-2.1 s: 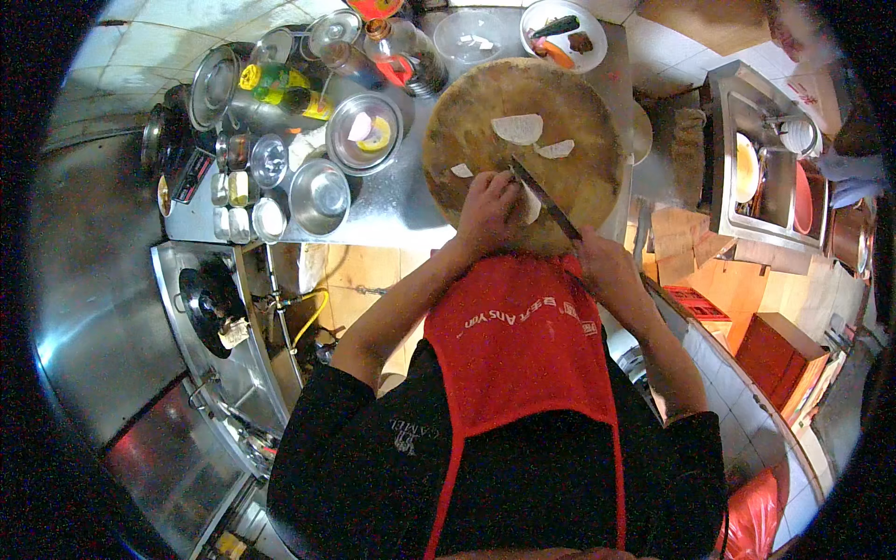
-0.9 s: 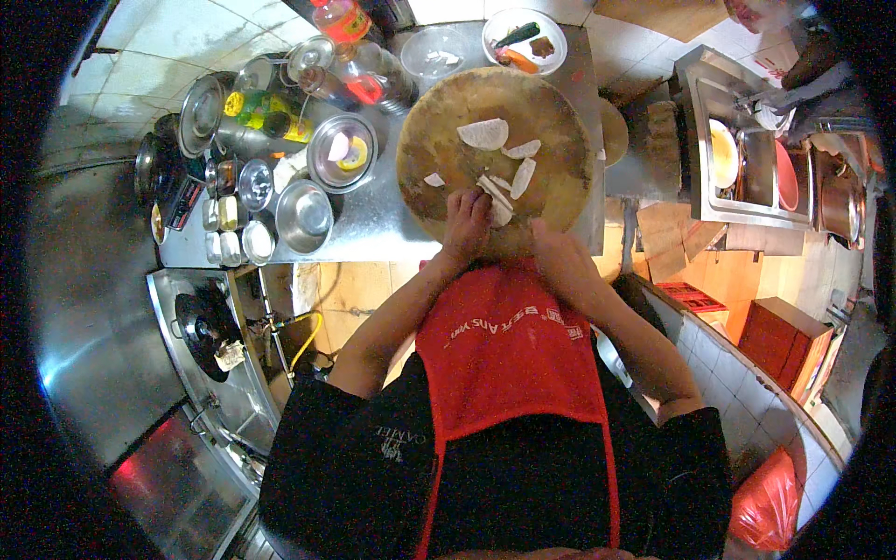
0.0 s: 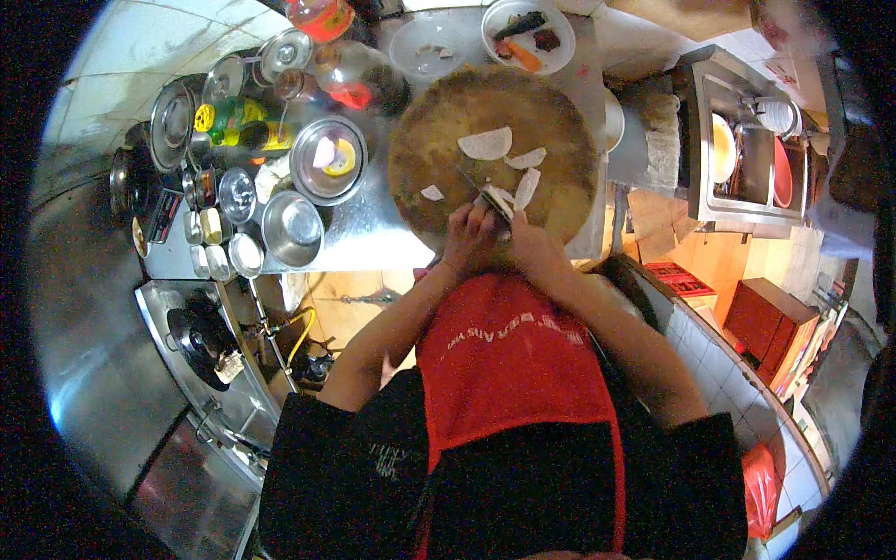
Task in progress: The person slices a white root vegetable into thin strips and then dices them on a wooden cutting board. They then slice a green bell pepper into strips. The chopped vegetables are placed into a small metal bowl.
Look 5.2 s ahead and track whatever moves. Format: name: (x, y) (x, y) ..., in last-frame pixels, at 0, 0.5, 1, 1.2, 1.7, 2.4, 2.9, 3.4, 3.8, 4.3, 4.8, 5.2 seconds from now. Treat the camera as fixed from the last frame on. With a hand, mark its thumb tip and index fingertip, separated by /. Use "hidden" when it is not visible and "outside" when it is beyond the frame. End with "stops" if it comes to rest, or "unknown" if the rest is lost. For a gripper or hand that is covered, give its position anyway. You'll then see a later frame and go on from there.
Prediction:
steel cleaver: (483, 195) (500, 227) (483, 219) (483, 218) (479, 193) (497, 238) (477, 206) (503, 239) (491, 237) (476, 208) (510, 184) (516, 201)
left hand: (494, 234)/(496, 215) (487, 229)/(489, 211) (488, 233)/(485, 212) (486, 236)/(486, 217) (488, 231)/(490, 216) (487, 235)/(489, 224) (486, 240)/(491, 227) (487, 237)/(490, 225) (486, 243)/(488, 230) (487, 242)/(491, 228) (483, 232)/(491, 215) (476, 224)/(482, 208)
right hand: (517, 239)/(521, 222) (544, 267)/(544, 253) (528, 267)/(531, 254) (525, 262)/(525, 241) (515, 237)/(519, 217) (541, 284)/(542, 272) (522, 253)/(523, 237) (544, 271)/(546, 257) (542, 281)/(543, 271) (521, 251)/(524, 239) (541, 228)/(548, 217) (543, 243)/(552, 236)

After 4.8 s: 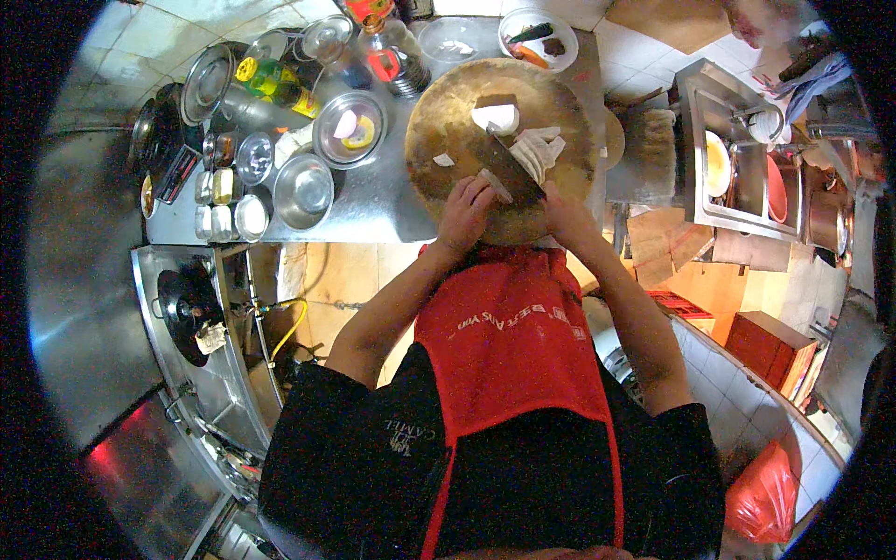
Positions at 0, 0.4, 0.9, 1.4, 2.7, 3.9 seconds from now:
steel cleaver: (515, 164) (520, 177) (516, 167) (497, 186) (481, 152) (477, 191)
white root vegetable pieces: (494, 185) (494, 184) (476, 172) (481, 172) (485, 167) (473, 182)
left hand: (487, 207)/(496, 187) (482, 196)/(489, 178) (468, 183)/(459, 177) (473, 187)/(478, 174) (468, 190)/(480, 173) (463, 206)/(470, 193)
right hand: (543, 206)/(550, 198) (545, 218)/(553, 214) (540, 214)/(548, 206) (528, 226)/(532, 214) (494, 196)/(496, 176) (514, 229)/(516, 222)

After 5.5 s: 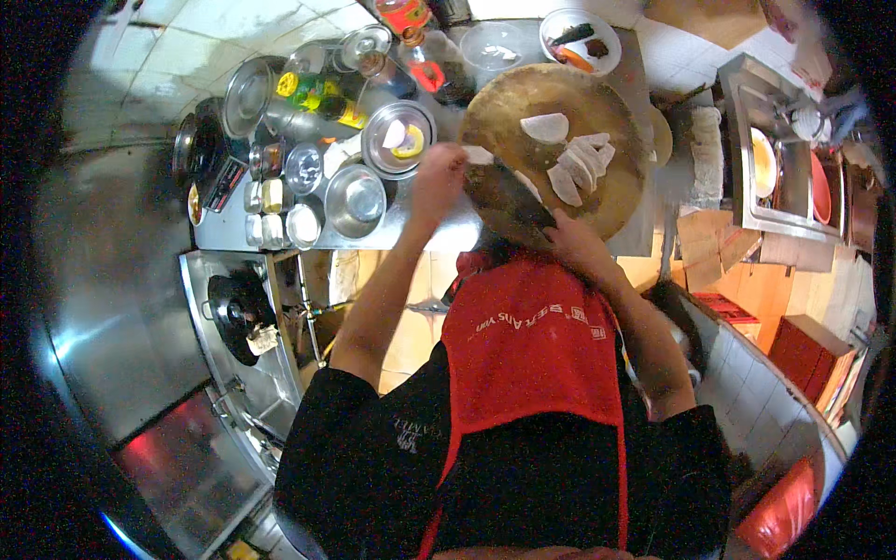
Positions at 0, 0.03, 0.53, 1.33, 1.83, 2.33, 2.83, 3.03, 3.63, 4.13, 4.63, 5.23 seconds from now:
steel cleaver: (518, 196) (525, 193) (519, 202) (504, 163) (622, 190) (504, 192) (502, 189) (500, 191) (634, 183) (556, 188) (517, 202) (508, 197)
white root vegetable pieces: (476, 155) (482, 163) (507, 189) (514, 182) (568, 189) (499, 197) (508, 198) (506, 192) (578, 172) (514, 195) stops
left hand: (460, 162)/(463, 152) (468, 170)/(471, 161) (502, 208)/(502, 197) (510, 199)/(512, 187) (559, 194)/(573, 188) (496, 223)/(498, 206) (500, 216)/(502, 202) (500, 217)/(501, 200) (561, 175)/(572, 166) (501, 210)/(507, 199) (505, 219)/(504, 205) (501, 230)/(503, 207)
right hand: (550, 233)/(552, 220) (553, 230)/(555, 217) (554, 232)/(557, 222) (546, 210)/(552, 199) (627, 237)/(632, 235) (549, 230)/(554, 222) (551, 231)/(546, 211) (541, 226)/(540, 209) (637, 231)/(645, 232) (585, 238)/(592, 231) (559, 238)/(558, 228) (552, 239)/(553, 226)

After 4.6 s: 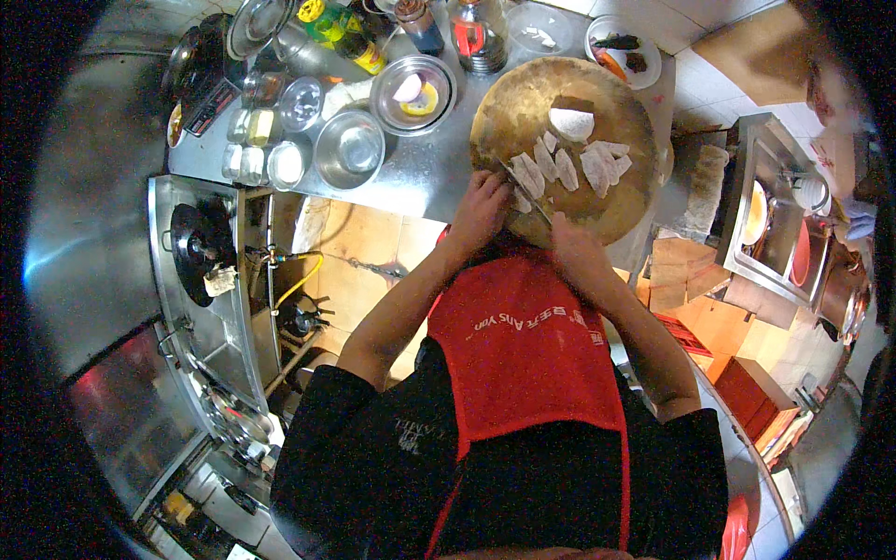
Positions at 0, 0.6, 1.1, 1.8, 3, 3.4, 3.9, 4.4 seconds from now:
steel cleaver: (524, 189) (513, 181) (511, 185) (651, 212) (534, 179) (523, 174) (512, 177) (502, 175)
white root vegetable pieces: (522, 188) (524, 181) (522, 184) (601, 170) (518, 177) (518, 184) (521, 190) (521, 180)
left hand: (506, 203)/(509, 188) (498, 213)/(507, 190) (496, 204)/(507, 189) (592, 169)/(614, 160) (515, 206)/(523, 185) (503, 203)/(513, 186) stops
right hand: (558, 234)/(558, 225) (548, 233)/(552, 221) (545, 238)/(547, 217) (637, 256)/(643, 257) (560, 218)/(570, 214) (556, 218)/(565, 209) (560, 218)/(561, 208) (544, 217)/(548, 203)

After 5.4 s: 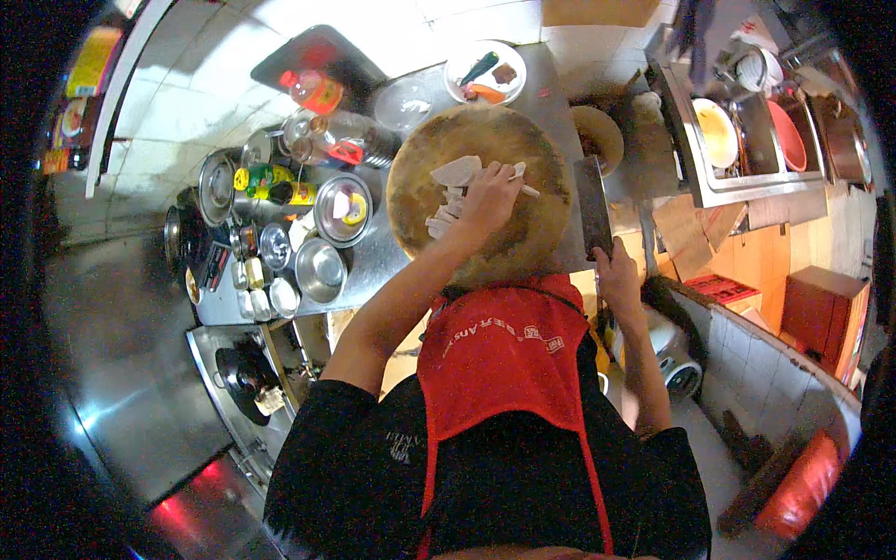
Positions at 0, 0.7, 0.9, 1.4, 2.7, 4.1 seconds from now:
steel cleaver: (592, 206) (448, 256) (455, 257) (460, 218) (532, 218) (503, 263)
white root vegetable pieces: (512, 181) (444, 258) (447, 256) (450, 243) (467, 222) (465, 232)
left hand: (509, 190)/(518, 177) (447, 276)/(442, 260) (449, 277)/(445, 261) (450, 258)/(448, 247) (468, 194)/(469, 184) (450, 248)/(468, 229)
right hand: (597, 248)/(605, 244) (493, 267)/(496, 260) (495, 267)/(498, 261) (500, 250)/(506, 238) (559, 252)/(561, 243) (502, 315)/(514, 314)

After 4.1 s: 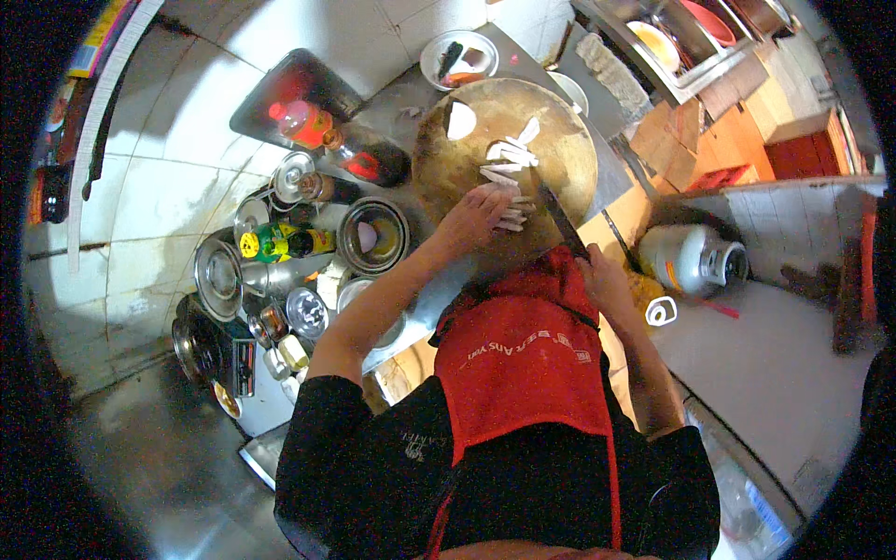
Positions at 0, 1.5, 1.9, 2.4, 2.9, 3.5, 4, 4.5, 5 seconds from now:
steel cleaver: (557, 214) (520, 172) (519, 174) (505, 165) (506, 174) (516, 196) (511, 204) (503, 195) (516, 190)
left hand: (499, 227)/(511, 198) (523, 196)/(468, 190) (530, 209)/(476, 191) (530, 205)/(475, 185) (522, 210)/(489, 200) (516, 212)/(497, 205) (519, 214)/(499, 208) (506, 223)/(491, 214) (503, 215)/(488, 212)
right hand: (580, 261)/(588, 256) (574, 186)/(570, 179) (568, 181)/(562, 176) (561, 180)/(552, 173) (555, 188)/(552, 180) (568, 197)/(569, 188) (552, 203)/(540, 189) (556, 202)/(557, 192) (566, 198)/(564, 191)

